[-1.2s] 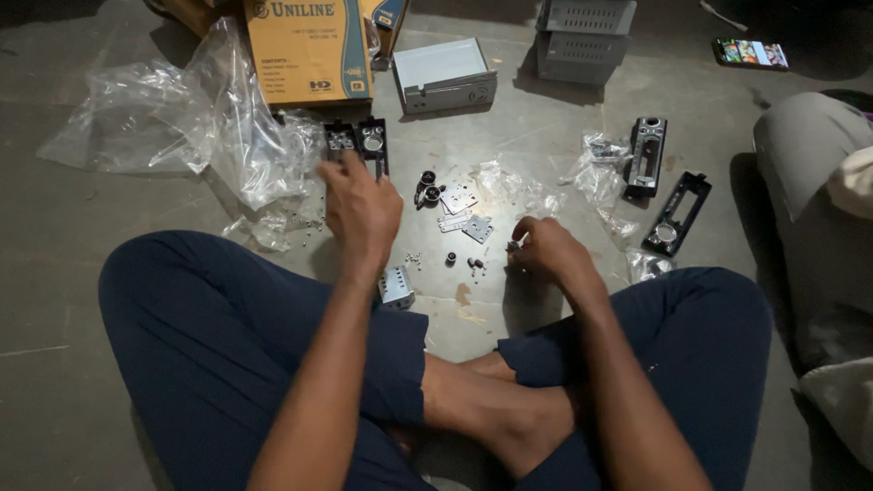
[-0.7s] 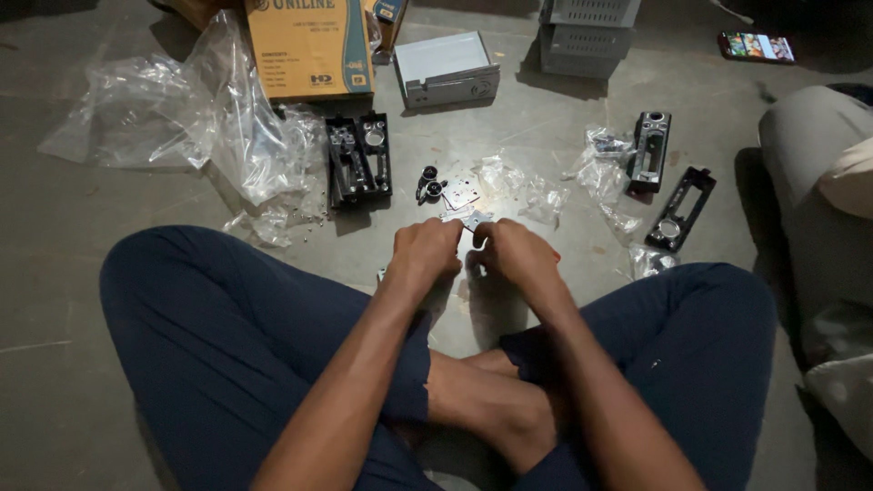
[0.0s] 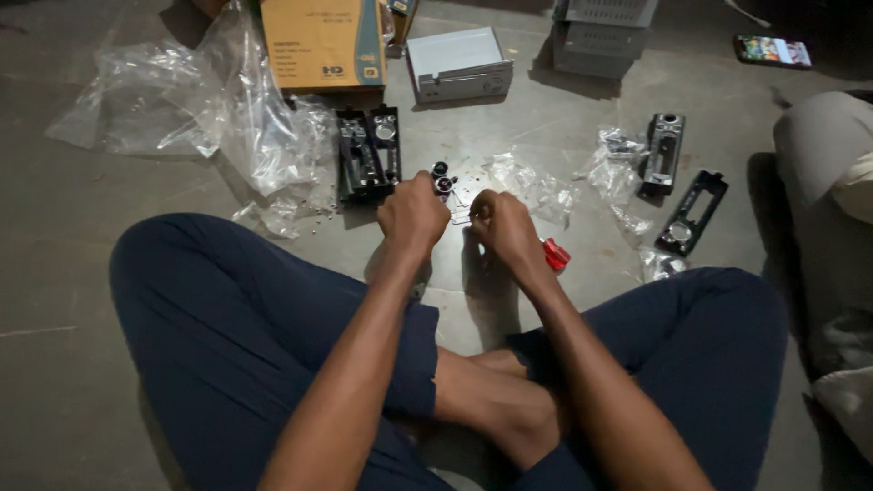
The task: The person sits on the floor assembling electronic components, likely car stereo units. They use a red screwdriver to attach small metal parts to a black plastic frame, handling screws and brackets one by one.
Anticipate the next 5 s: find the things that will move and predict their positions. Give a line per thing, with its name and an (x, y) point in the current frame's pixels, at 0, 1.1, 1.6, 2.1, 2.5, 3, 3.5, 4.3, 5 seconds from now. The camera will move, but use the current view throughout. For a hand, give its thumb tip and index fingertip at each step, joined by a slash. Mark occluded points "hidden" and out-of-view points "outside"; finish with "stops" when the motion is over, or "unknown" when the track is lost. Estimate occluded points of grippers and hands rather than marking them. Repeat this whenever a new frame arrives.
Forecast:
small clear plastic bag of metal parts: (622, 145) (622, 145) (622, 145) (622, 145) (622, 145) (622, 145) (621, 152) (615, 164) (470, 183)
left hand: (431, 200)/(427, 191) (410, 250)/(400, 234) (412, 236)/(410, 225) (415, 232)/(412, 223) (426, 236)/(414, 227) (418, 235)/(415, 228) (419, 237)/(416, 231) (422, 237)/(417, 231) (455, 173)/(452, 188)
right hand: (477, 220)/(478, 210) (460, 247)/(443, 236) (478, 247)/(467, 234) (456, 266)/(457, 242) (449, 232)/(454, 219) (604, 175)/(615, 147) (608, 166)/(641, 149) (611, 183)/(637, 164) (472, 198)/(479, 170)

